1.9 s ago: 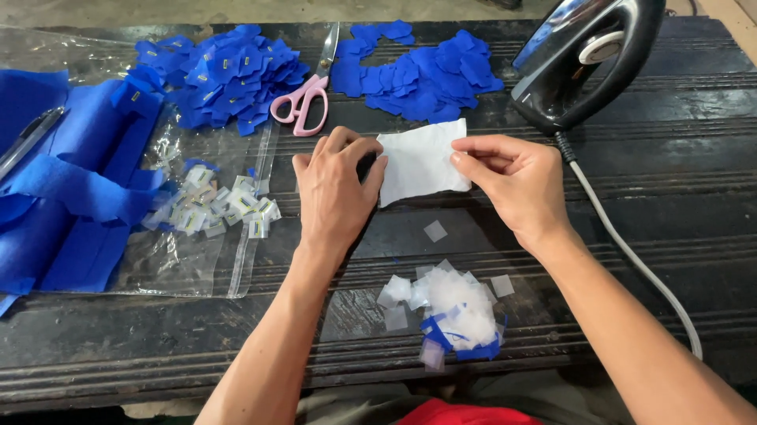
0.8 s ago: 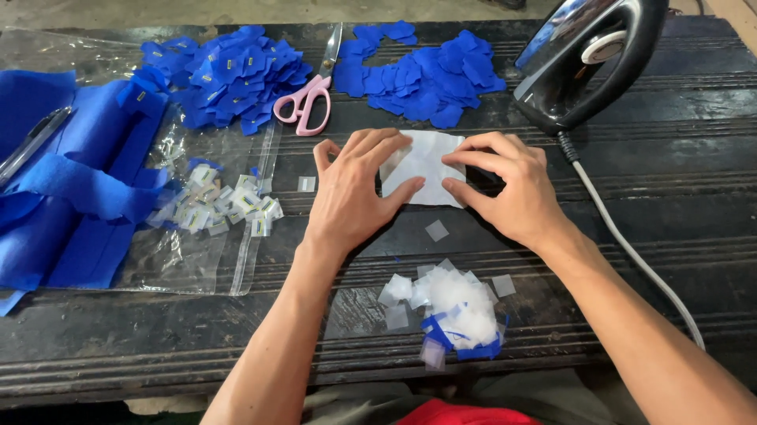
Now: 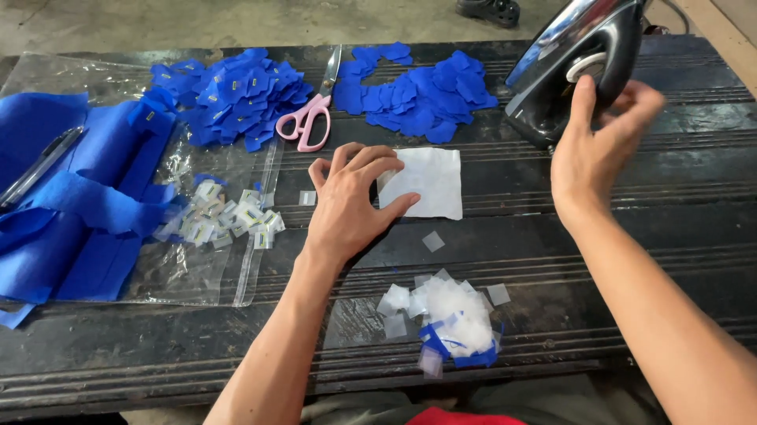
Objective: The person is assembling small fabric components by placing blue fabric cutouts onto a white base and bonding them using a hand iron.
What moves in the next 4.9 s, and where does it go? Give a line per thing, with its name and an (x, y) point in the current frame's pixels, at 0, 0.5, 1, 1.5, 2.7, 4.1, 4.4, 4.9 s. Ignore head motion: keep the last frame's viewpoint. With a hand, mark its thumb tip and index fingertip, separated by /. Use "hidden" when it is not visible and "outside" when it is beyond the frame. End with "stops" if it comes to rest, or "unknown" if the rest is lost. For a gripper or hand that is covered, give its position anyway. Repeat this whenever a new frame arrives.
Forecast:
black electric iron: (576, 71) (553, 71) (510, 157) (525, 183) (519, 187) (555, 94) (566, 76) (566, 77)
right hand: (590, 84)/(619, 89) (584, 51)/(591, 61) (494, 118)/(517, 123) (494, 160)/(529, 135) (493, 184)/(516, 148) (582, 48)/(594, 67) (604, 43)/(613, 70) (604, 59)/(600, 97)

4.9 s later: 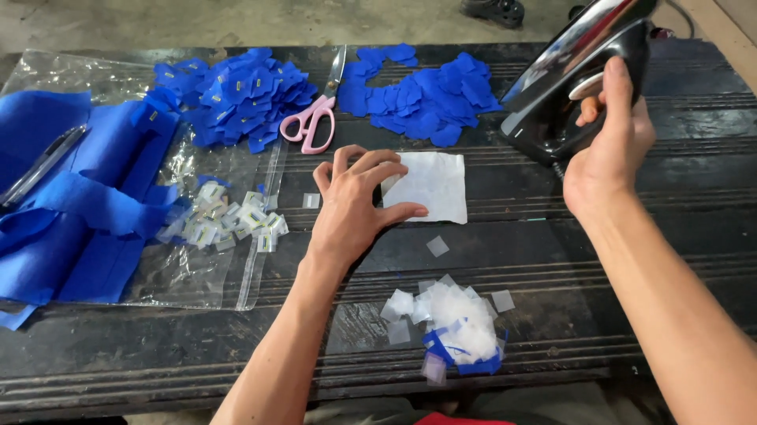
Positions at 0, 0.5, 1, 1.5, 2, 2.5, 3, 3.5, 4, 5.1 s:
white square pressing cloth: (427, 185) (428, 183) (427, 184) (427, 176) (427, 172) (426, 159) (411, 140) (378, 139) (361, 138) (361, 138)
left hand: (425, 213)/(406, 175) (427, 211)/(414, 188) (432, 222)/(414, 186) (425, 208)/(418, 200) (429, 214)/(421, 192) (412, 180)/(412, 181) (379, 165)/(387, 157) (368, 170)/(362, 161) (377, 159)/(368, 157) (416, 201)/(416, 179)
right hand: (615, 65)/(610, 103) (587, 119)/(618, 146) (475, 172)/(480, 164) (476, 171)/(476, 168) (473, 174)/(475, 170) (457, 180)/(447, 178) (441, 188)/(431, 186) (442, 190)/(432, 189) (443, 184)/(433, 182) (426, 188)/(428, 176)

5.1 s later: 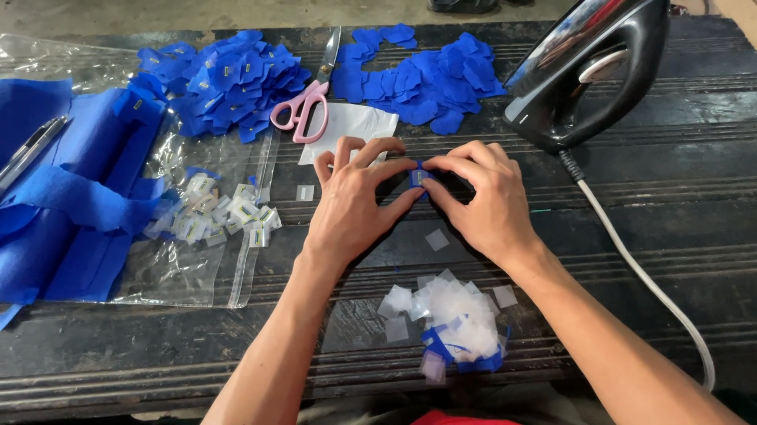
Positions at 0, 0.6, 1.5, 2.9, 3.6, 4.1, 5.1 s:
clear square backing film: (419, 178) (417, 179) (418, 178) (418, 178) (384, 189) (384, 191) (424, 185)
left hand: (414, 194)/(414, 171) (414, 196)/(415, 171) (416, 195)/(414, 170) (416, 195)/(414, 168) (416, 190)/(412, 157) (400, 200)/(389, 184) (422, 182)/(422, 176)
right hand: (425, 179)/(427, 167) (424, 181)/(426, 166) (424, 181)/(426, 168) (437, 172)/(429, 168) (428, 179)/(426, 167) (422, 184)/(421, 181) (419, 194)/(421, 187)

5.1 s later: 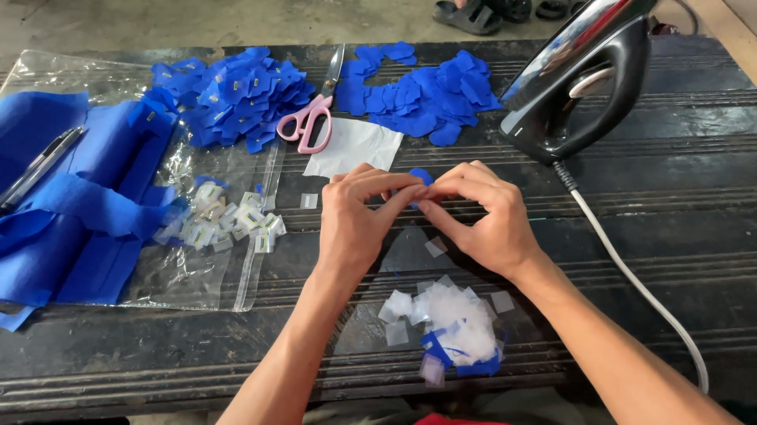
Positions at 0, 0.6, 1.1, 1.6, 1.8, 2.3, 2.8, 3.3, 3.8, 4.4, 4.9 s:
blue fabric cutout: (420, 181) (420, 181) (420, 181) (420, 181) (420, 181) (420, 185) (427, 178) (436, 183) (429, 183) (422, 180) hidden
clear square backing film: (423, 194) (432, 271) (433, 277) stops
left hand: (422, 191)/(422, 185) (406, 196)/(409, 184) (404, 196)/(407, 187) (402, 192)/(407, 186) (400, 192)/(407, 186) (401, 191)/(407, 183) (430, 185)/(417, 140) (435, 195)/(426, 137) (424, 184)/(405, 140) (413, 171)/(411, 166) (219, 54)/(222, 59)
right hand: (419, 202)/(421, 196) (440, 273)/(448, 268) (435, 279)/(440, 272) (439, 286)/(440, 282) (440, 234)/(442, 230) (421, 193)/(422, 170) (427, 189)/(428, 170) (437, 180)/(437, 143) (431, 184)/(427, 152) (442, 168)/(429, 154) (441, 177)/(429, 163)

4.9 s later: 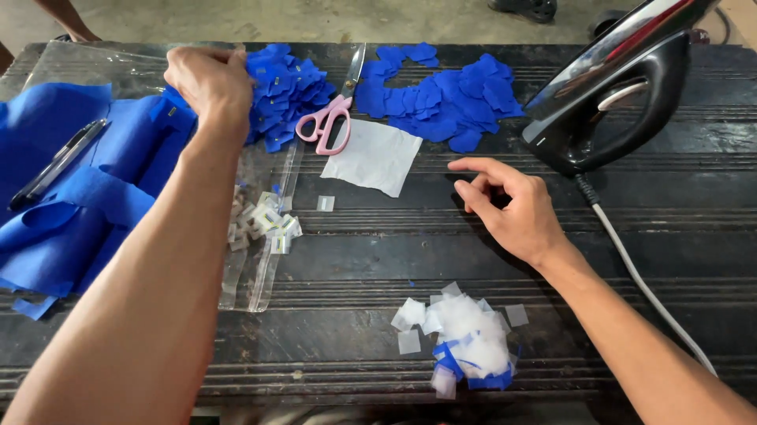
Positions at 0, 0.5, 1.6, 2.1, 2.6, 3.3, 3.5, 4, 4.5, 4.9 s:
blue fabric cutout: (465, 141) (465, 141) (438, 190) (438, 196) (435, 192) (435, 194) (435, 194) (440, 201) stops
small clear transfer label: (325, 203) (325, 203) (325, 203) (325, 203) (325, 203) (366, 188) (378, 183) (411, 171) (443, 184) (444, 189)
left hand: (241, 52)/(243, 57) (338, 104)/(340, 136) (416, 187)/(430, 176) (428, 201)/(434, 186) (422, 188)/(428, 174) (333, 206)/(328, 205) (328, 208)/(327, 199) (407, 176)/(405, 157) (432, 183)/(441, 168) (435, 189)/(445, 174)
right hand: (461, 187)/(449, 172) (463, 185)/(453, 171) (443, 205)/(439, 196) (448, 195)/(445, 182) (449, 191)/(444, 180) (452, 190)/(445, 176) (452, 190)/(445, 176) (457, 185)/(448, 173) (444, 199)/(446, 181) (449, 199)/(448, 192)

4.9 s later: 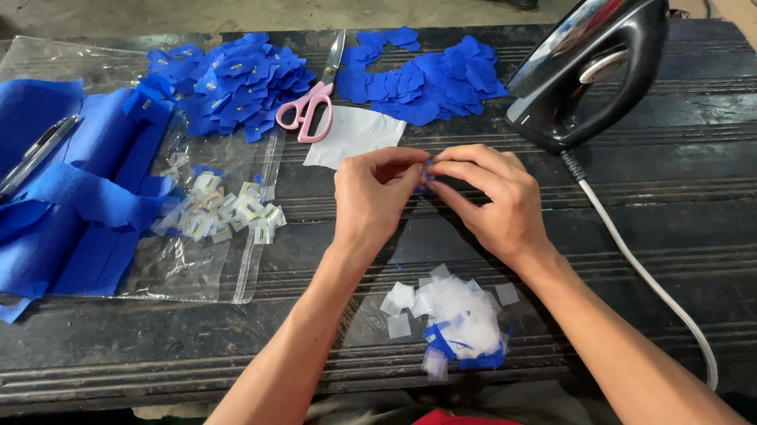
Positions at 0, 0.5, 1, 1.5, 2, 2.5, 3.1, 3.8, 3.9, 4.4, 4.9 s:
white square pressing cloth: (355, 135) (355, 135) (355, 135) (355, 135) (355, 135) (355, 135) (355, 135) (355, 135) (355, 135) (355, 135) (360, 116)
left hand: (418, 169)/(427, 153) (407, 161)/(421, 145) (409, 184)/(410, 157) (410, 183)/(410, 157) (409, 189)/(410, 160) (408, 187)/(411, 158) (409, 187)/(410, 158) (408, 188)/(409, 160) (407, 188)/(409, 160) (386, 181)/(374, 151) (361, 156)/(370, 140)
right hand: (431, 177)/(430, 170) (437, 171)/(443, 157) (425, 170)/(422, 143) (416, 179)/(414, 151) (417, 180)/(415, 151) (417, 178)/(415, 150) (415, 180)/(415, 148) (418, 182)/(419, 147) (419, 183)/(421, 149) (418, 179)/(419, 146) (436, 149)/(421, 117)

